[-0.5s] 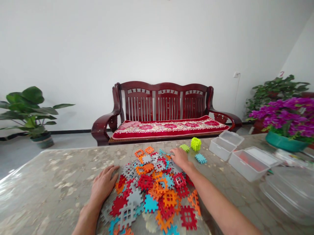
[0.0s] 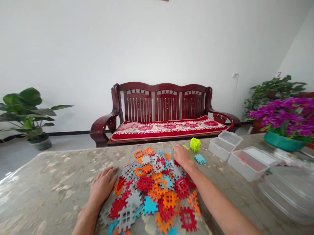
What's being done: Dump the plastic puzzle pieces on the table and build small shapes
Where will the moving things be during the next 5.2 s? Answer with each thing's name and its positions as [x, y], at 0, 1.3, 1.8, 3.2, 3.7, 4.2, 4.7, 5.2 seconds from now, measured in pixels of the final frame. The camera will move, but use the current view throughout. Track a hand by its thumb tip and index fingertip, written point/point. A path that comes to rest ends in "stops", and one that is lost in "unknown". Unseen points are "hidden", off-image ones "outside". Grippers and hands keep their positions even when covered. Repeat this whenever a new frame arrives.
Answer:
light blue square frame piece: [169, 155] [186, 158] stops
gray puzzle piece: [176, 171] [176, 171] [176, 171] [176, 171] [177, 172] [175, 171] [175, 171] [181, 162]
right hand: [177, 152]/[173, 151] [191, 158]/[187, 156] [200, 162]/[201, 155] [193, 163]/[189, 161] [181, 176]/[183, 174] [181, 182]/[180, 172] [182, 174]/[178, 170] [187, 163]/[184, 161]

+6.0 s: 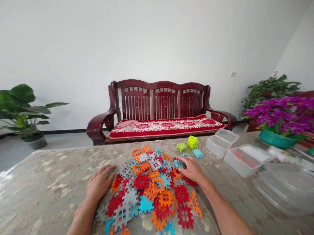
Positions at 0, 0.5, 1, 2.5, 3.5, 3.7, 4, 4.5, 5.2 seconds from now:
light blue window grid piece: [178, 163] [186, 155] stops
bright blue arched frame piece: hidden hidden hidden hidden [163, 157] [171, 157] [175, 160] [176, 158] [198, 152]
right hand: [180, 169]/[177, 158] [187, 161]/[187, 151] [190, 161]/[188, 151] [189, 160]/[186, 152] [167, 159]/[167, 160] [176, 156]/[175, 155] [177, 162]/[177, 158] [178, 162]/[178, 154] [198, 154]/[202, 149]

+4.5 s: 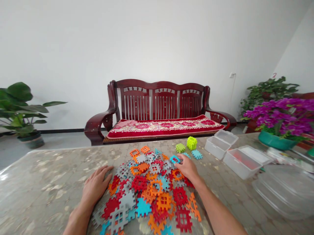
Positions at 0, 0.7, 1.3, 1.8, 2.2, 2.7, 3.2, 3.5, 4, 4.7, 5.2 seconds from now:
bright blue arched frame piece: [175, 159] [197, 153] [197, 153] [200, 153] [190, 154] [198, 153] [196, 155] [198, 154] [197, 155] [190, 153] [197, 153]
solid light blue puzzle piece: [197, 154] hidden hidden [196, 156] [187, 154] [186, 157] stops
right hand: [177, 163]/[177, 155] [198, 155]/[201, 150] [197, 155]/[201, 150] [200, 155]/[205, 151] [191, 157]/[193, 150] [197, 156]/[202, 151] [196, 157]/[200, 151] [199, 155]/[204, 150] [197, 157]/[202, 151] [191, 156]/[196, 148] [196, 156]/[201, 150]

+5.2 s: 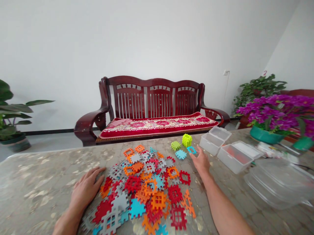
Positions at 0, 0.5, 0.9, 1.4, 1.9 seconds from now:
right hand: [191, 153]/[196, 147] [182, 158]/[184, 154] [181, 158]/[184, 152] [185, 156]/[186, 150] [192, 157]/[188, 153]

